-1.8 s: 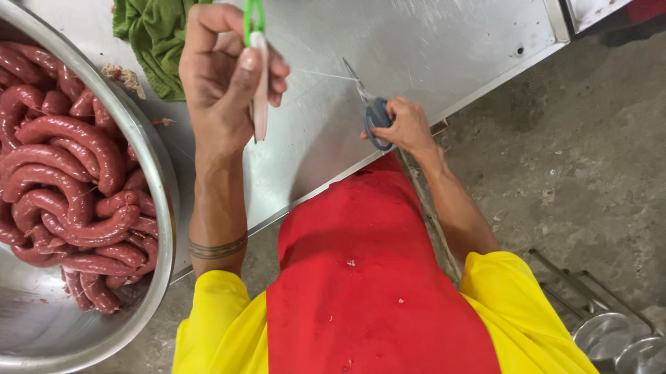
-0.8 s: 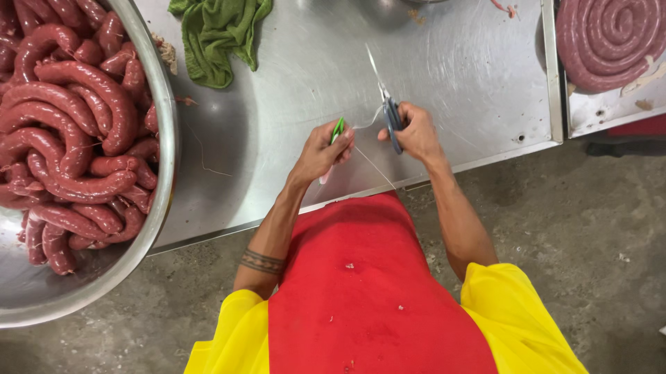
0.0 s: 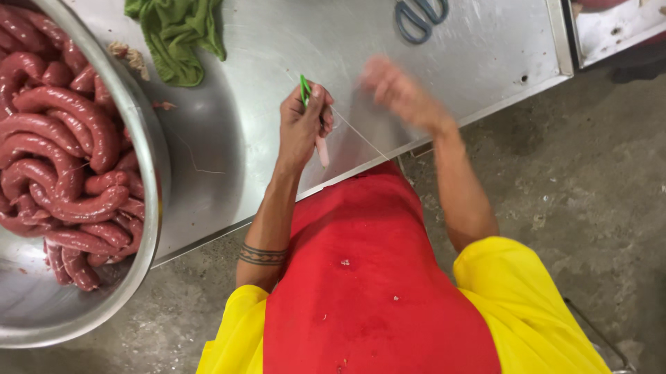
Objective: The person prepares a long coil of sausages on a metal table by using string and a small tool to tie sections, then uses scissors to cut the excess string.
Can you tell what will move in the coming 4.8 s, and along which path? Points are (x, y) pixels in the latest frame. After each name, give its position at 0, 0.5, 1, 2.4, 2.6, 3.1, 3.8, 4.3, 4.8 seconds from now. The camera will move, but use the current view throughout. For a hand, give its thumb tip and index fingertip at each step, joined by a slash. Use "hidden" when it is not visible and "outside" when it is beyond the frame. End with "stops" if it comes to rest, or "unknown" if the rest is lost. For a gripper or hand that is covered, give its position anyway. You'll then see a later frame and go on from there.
green netting needle wound with white string: (314, 121) (309, 137) (355, 166) (332, 130) (321, 149) (320, 140) (305, 128) (256, 85) outside
offcut of white string: (362, 137) (504, 128) hidden hidden hidden hidden hidden hidden hidden
left hand: (318, 87)/(328, 103) (313, 104)/(320, 119) (368, 145)/(365, 156) (343, 112)/(343, 117) (331, 120)/(333, 127) (329, 111)/(332, 121) (313, 106)/(285, 98) (231, 58)/(251, 47) outside
right hand: (381, 98)/(371, 72) (528, 125)/(524, 122) (576, 123)/(575, 118) (513, 83)/(558, 72) (521, 74)/(582, 59) (533, 63)/(588, 51) outside outside outside

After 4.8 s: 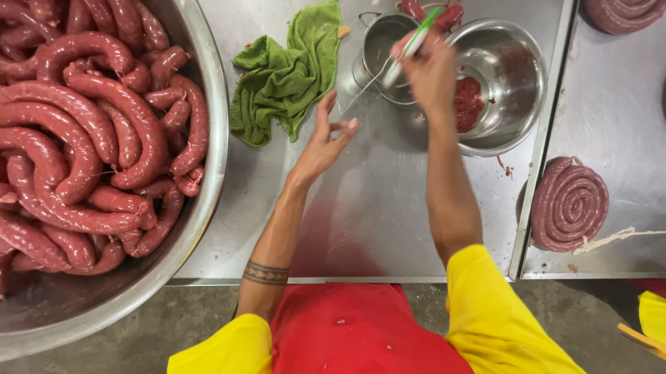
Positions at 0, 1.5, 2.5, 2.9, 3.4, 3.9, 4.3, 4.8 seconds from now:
grey-handled scissors: (441, 216) (441, 216) (441, 216) (441, 216) (441, 216) (441, 216) (420, 204) (399, 230)
green netting needle wound with white string: (412, 47) (595, 284) (550, 275) (553, 309) (382, 297) (376, 272) (399, 239) (341, 274)
long coiled sausage: (569, 205) (538, 247) (515, 255) (503, 284) (338, 255) (296, 257) (299, 233) (312, 224)
left hand: (349, 121)/(331, 95) (493, 239)/(490, 227) (513, 246)/(507, 235) (484, 283)/(480, 258) (301, 291)/(304, 242) (259, 259)/(270, 239) (297, 246)/(311, 229) (313, 240)/(317, 229)
right hand: (388, 59)/(395, 50) (578, 267)/(573, 266) (527, 262)/(515, 253) (523, 293)/(514, 267) (358, 270)/(358, 241) (383, 266)/(372, 236) (403, 240)/(407, 211) (342, 260)/(346, 239)

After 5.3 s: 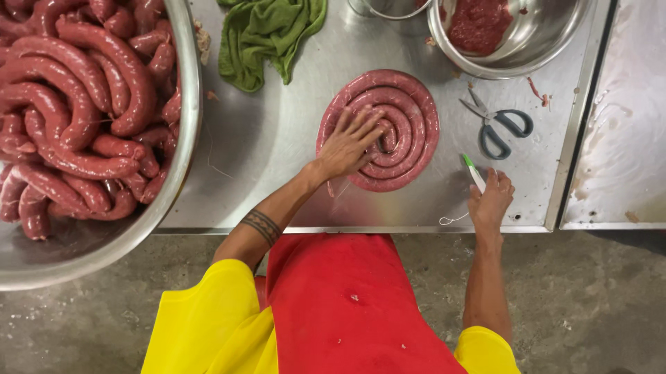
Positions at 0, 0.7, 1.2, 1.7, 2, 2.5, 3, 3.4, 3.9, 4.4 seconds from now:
green netting needle wound with white string: (478, 179) (452, 164) (452, 164) (452, 164) (452, 164) (322, 176) (330, 93) (374, 203) (287, 156) (266, 173)
long coiled sausage: (379, 130) (355, 110) (359, 106) (361, 108) (359, 110) (359, 112) (366, 110) (367, 112) (354, 108) (363, 117)
left hand: (376, 158)/(388, 130) (315, 158)/(304, 151) (305, 184)/(312, 184) (299, 140)/(308, 146) (293, 156)/(295, 160) (306, 160)/(315, 165) (317, 167)/(321, 169) (295, 157)/(299, 163) (287, 168)/(288, 157) (295, 155)/(301, 156)
right hand: (471, 185)/(485, 166) (353, 125)/(354, 107) (308, 167)/(305, 176) (314, 176)/(315, 186) (386, 171)/(393, 166) (340, 179)/(333, 169) (335, 62)/(333, 65) (393, 202)/(388, 192) (309, 152)/(306, 143) (293, 173)/(294, 166)

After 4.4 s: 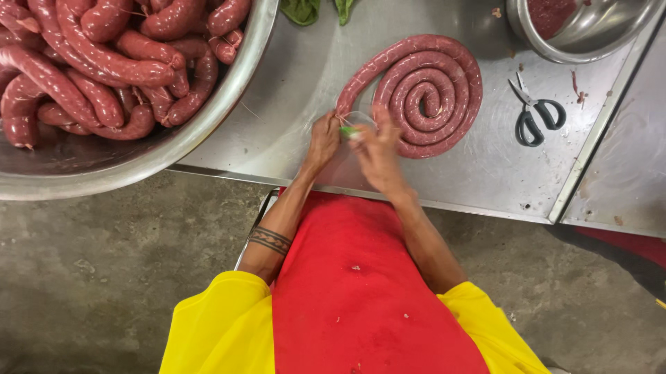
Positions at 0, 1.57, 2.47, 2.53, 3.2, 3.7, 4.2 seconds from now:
green netting needle wound with white string: (356, 135) (413, 126) (415, 135) (380, 142) (376, 130) (373, 121) (491, 130)
left hand: (337, 119)/(340, 121) (327, 126)/(326, 122) (316, 127)/(326, 133) (317, 127)/(327, 133) (341, 134)/(345, 141) (317, 128)/(320, 125) (324, 122)/(324, 127)
right hand: (357, 140)/(357, 132) (403, 135)/(405, 118) (413, 141)/(408, 141) (390, 139)/(383, 139) unknown

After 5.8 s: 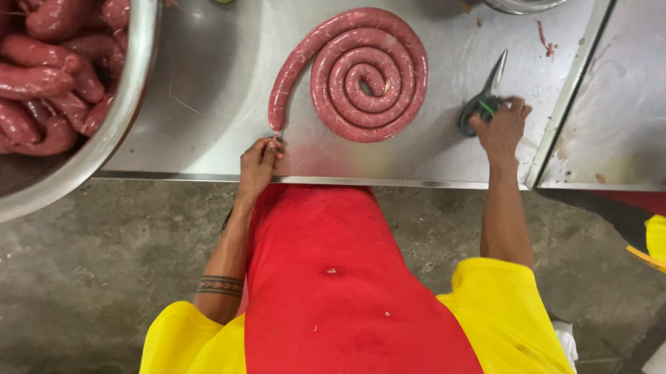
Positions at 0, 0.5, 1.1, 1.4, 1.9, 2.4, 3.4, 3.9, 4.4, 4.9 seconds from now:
grey-handled scissors: (486, 100) (285, 168) (472, 94) (500, 75) stops
green netting needle wound with white string: (493, 114) (328, 184) (487, 107) (453, 111) (476, 88) (288, 173) (344, 107) (563, 116) (322, 105) (552, 146)
long coiled sausage: (363, 75) (349, 70) (362, 68) (349, 66) (361, 70) (370, 93) (367, 94) (364, 98) (353, 103) (346, 101)
small scrap of sausage casing: hidden (255, 148) (182, 34) stops
left hand: (274, 145)/(279, 146) (260, 148)/(266, 149) (281, 78)/(262, 40) (286, 104)/(277, 91) (311, 87)/(298, 75) (300, 118)/(315, 125) (290, 120)/(295, 115) (286, 123)/(287, 123) (265, 127)/(271, 127) (251, 112)/(252, 113)
right hand: (475, 116)/(495, 108) (312, 167)/(304, 181) (462, 104)/(482, 110) (444, 93)/(448, 94) (457, 84)/(472, 76) (293, 176)/(285, 173) (329, 117)/(324, 101) (638, 116)/(617, 132) (325, 114)/(315, 100) (509, 127)/(492, 124)

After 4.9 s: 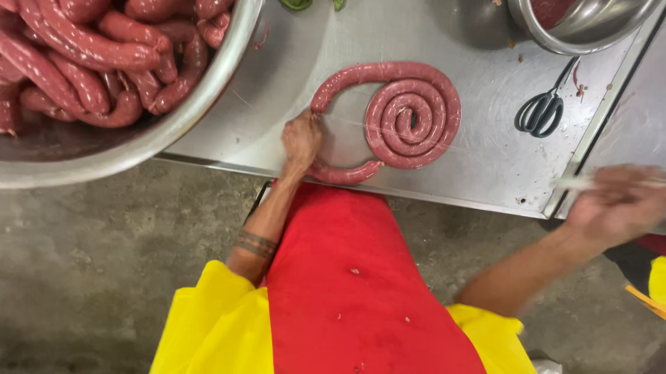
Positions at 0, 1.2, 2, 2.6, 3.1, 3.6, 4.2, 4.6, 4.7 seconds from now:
green netting needle wound with white string: (609, 183) (468, 173) (603, 208) (515, 120) (448, 202) (478, 182) (449, 240) (471, 180) (536, 229)
long coiled sausage: (403, 117) (401, 124) (349, 69) (361, 76) (374, 92) (366, 88) (375, 99) (369, 92) (353, 89)
left hand: (312, 116)/(312, 117) (304, 124)/(312, 128) (363, 147)/(359, 133) (399, 165)/(397, 171) (413, 155)/(414, 152) (418, 149)/(416, 151) (419, 150)/(422, 152) (415, 161)/(414, 158) (405, 164)/(406, 159)
right hand: (567, 160)/(550, 156) (479, 152)/(478, 145) (624, 197)/(602, 190) (526, 119)/(517, 107) (445, 200)/(452, 190) (477, 174)/(478, 163) (449, 223)/(456, 217) (479, 183)/(472, 176) (546, 235)/(533, 231)

